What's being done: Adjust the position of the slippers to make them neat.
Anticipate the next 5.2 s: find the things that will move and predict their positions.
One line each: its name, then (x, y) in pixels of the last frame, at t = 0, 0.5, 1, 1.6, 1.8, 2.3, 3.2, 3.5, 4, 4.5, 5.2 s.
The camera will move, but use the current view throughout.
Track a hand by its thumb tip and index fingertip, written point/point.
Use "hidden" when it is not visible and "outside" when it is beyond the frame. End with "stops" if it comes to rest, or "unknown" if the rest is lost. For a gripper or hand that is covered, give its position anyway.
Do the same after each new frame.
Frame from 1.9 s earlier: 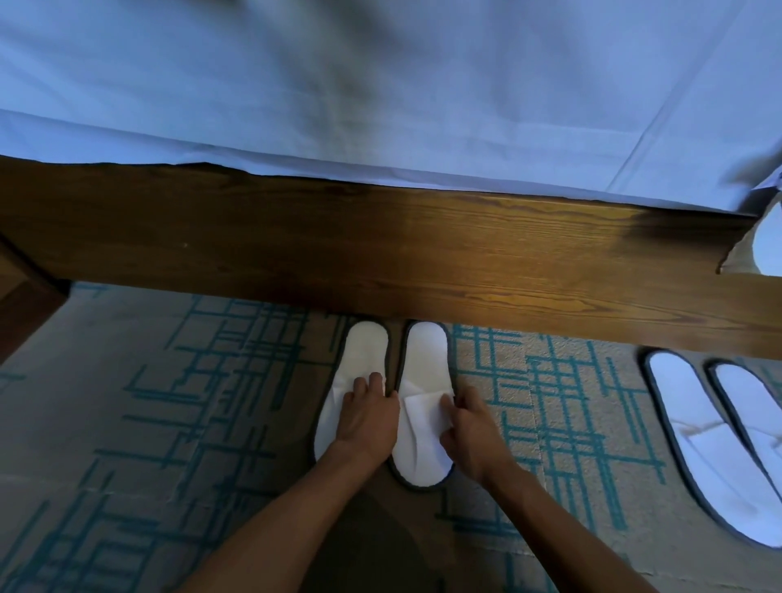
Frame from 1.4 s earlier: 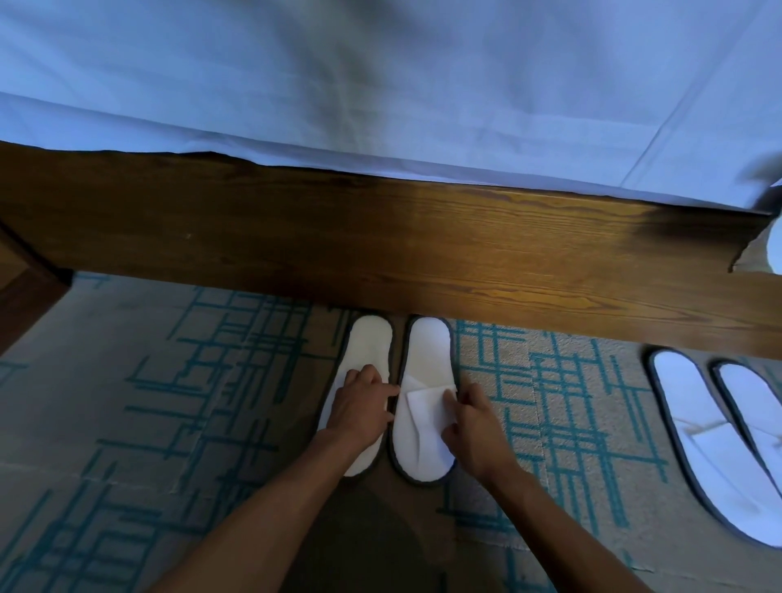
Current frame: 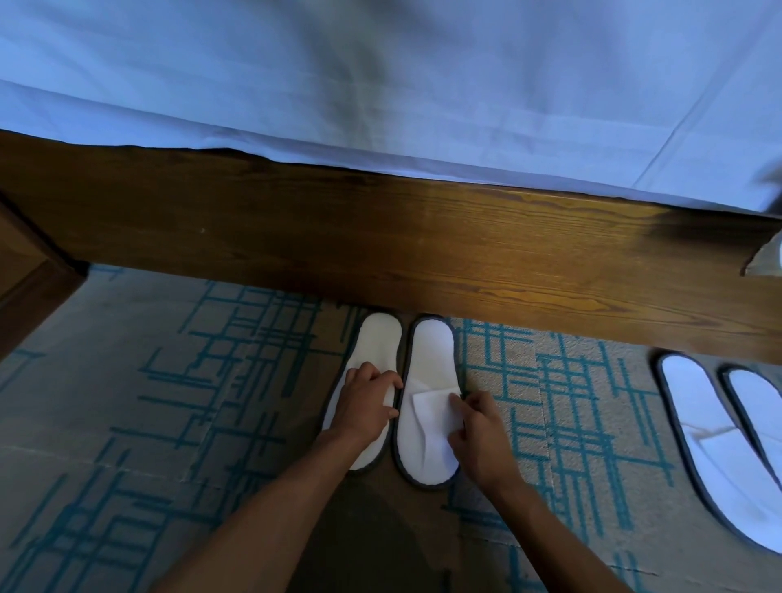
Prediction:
left hand: (396, 406)/(400, 382) (396, 406)/(400, 382) (395, 404)/(401, 380) (394, 405)/(401, 379) (394, 405)/(400, 371) (393, 404)/(394, 364) (387, 401)/(388, 385) (402, 418)/(400, 419) (567, 449)/(556, 449) (684, 472)/(678, 443) (702, 482)/(686, 420)
right hand: (458, 429)/(449, 399) (455, 426)/(448, 399) (454, 421)/(448, 396) (454, 426)/(448, 394) (455, 426)/(446, 395) (451, 422)/(452, 389) (465, 421)/(458, 417) (537, 445)/(543, 458) (754, 517)/(744, 508) (761, 495)/(754, 456) (760, 495)/(754, 458)

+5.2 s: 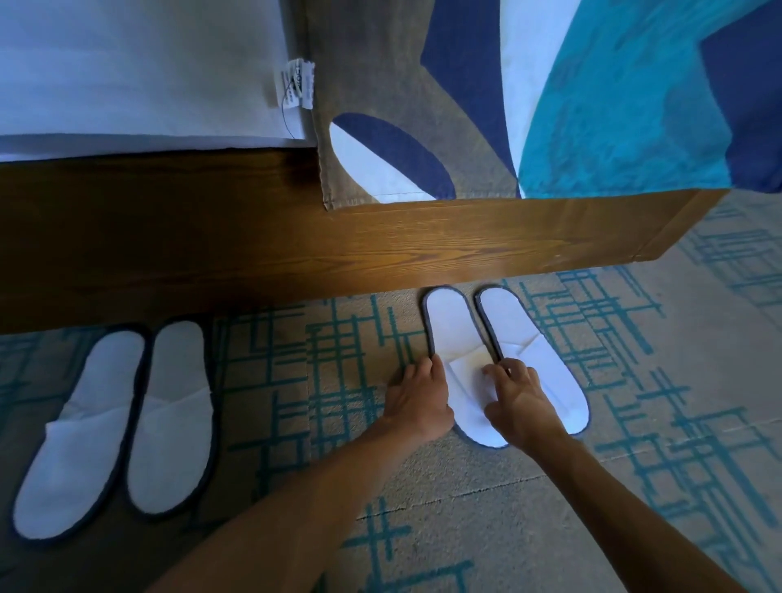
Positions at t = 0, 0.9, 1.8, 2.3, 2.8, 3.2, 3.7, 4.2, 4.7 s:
white slipper with dark trim: (464, 364) (467, 367) (470, 367) (470, 367) (470, 367) (469, 366) (474, 367) stops
left hand: (448, 403)/(436, 350) (450, 404)/(440, 358) (515, 387)/(506, 356) (524, 395)/(509, 350) (526, 396)/(508, 347) (524, 394)/(506, 347) (506, 376)/(496, 341) (467, 409)/(464, 355) (467, 406)/(463, 355)
right hand: (489, 399)/(488, 366) (496, 407)/(493, 375) (575, 412)/(577, 387) (577, 405)/(573, 373) (580, 404)/(572, 371) (574, 403)/(567, 376) (573, 396)/(576, 361) (536, 401)/(541, 364) (546, 403)/(551, 367)

